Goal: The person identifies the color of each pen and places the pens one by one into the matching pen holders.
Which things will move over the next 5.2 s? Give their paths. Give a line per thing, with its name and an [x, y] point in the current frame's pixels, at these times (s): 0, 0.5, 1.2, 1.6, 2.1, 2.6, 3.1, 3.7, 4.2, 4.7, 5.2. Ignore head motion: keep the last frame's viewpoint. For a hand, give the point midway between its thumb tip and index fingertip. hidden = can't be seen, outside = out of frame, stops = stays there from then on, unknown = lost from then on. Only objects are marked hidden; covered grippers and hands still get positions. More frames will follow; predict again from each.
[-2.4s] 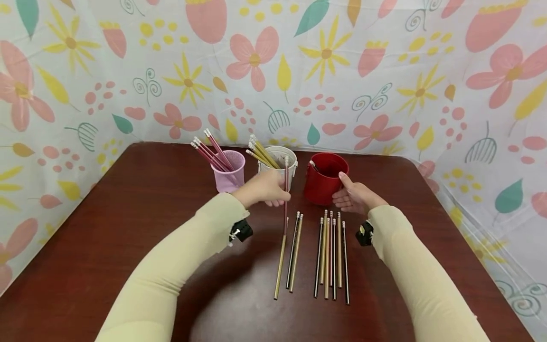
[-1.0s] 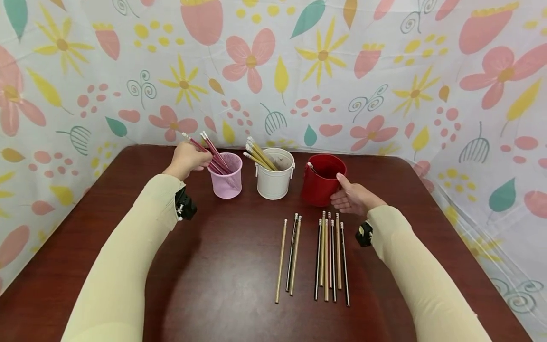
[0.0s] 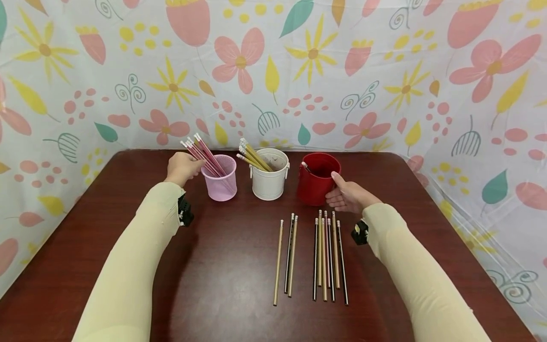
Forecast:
pink pencil: [328, 252] [328, 252] [328, 252] [328, 252] [325, 255] [321, 247] [310, 233] [261, 173] [195, 133] [177, 131] [192, 144]
left hand: [211, 167] [214, 176] [321, 232] [334, 241] [336, 249] [332, 243] [318, 231] [270, 182] [214, 142] [198, 139] [210, 151]

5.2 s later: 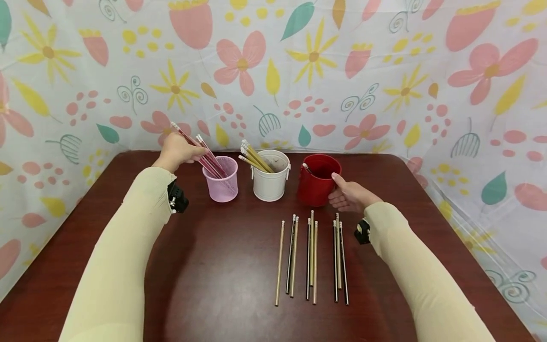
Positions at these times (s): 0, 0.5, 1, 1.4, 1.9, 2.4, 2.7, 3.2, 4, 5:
pink pencil: [195, 145] [202, 160] hidden hidden hidden hidden hidden hidden hidden hidden
black pencil: [344, 263] [344, 263] [344, 263] [344, 263] [344, 263] [344, 263] [343, 263] [339, 253] [348, 157] [312, 170]
left hand: [212, 152] [218, 167] [219, 175] [224, 183] stops
right hand: [339, 187] [339, 187] [338, 186] [338, 187] [336, 192] [351, 231] [352, 237] [344, 226] [356, 143] [319, 171]

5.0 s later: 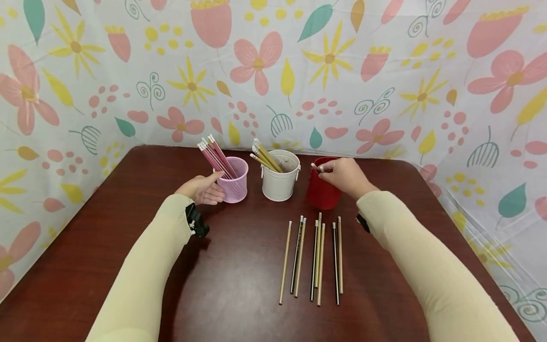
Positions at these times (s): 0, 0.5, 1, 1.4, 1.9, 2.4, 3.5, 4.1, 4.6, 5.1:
black pencil: [336, 263] [336, 263] [336, 263] [336, 263] [336, 263] [343, 222] [354, 134] [338, 160] [322, 168] [317, 169]
gold pencil: [340, 255] [340, 255] [340, 255] [342, 255] [372, 266] stops
right hand: [330, 173] [346, 173] [359, 216] [350, 240] [345, 242] [355, 207] [359, 121] [340, 154] [328, 169] [325, 170]

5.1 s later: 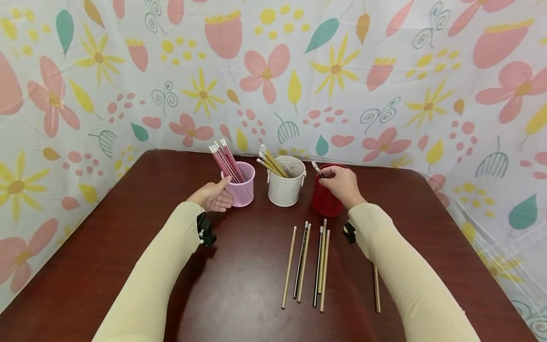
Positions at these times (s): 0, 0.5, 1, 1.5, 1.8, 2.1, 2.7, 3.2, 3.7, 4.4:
black pencil: [318, 266] [318, 266] [316, 266] [318, 265] [321, 226] [318, 201] [338, 138] [363, 125] [338, 162] [325, 175]
right hand: [330, 177] [335, 193] [333, 242] [327, 242] [332, 214] [335, 187] [353, 124] [368, 114] [344, 150] [331, 176]

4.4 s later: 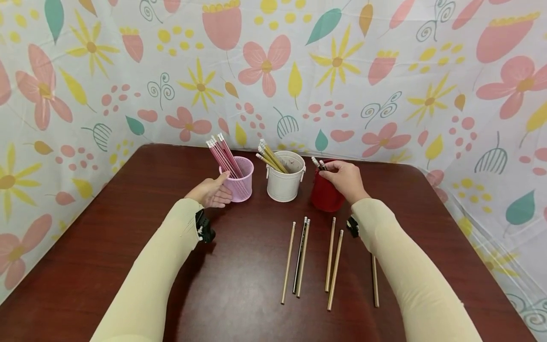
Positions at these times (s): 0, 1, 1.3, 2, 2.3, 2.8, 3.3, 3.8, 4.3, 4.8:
gold pencil: [374, 270] [374, 270] [372, 264] [368, 241] [362, 218] [351, 165] [311, 135] [285, 138] [275, 158] [272, 160]
right hand: [331, 172] [379, 242] [382, 244] [374, 218] [372, 193] [351, 148] [313, 129] [285, 125] [283, 159] [281, 167]

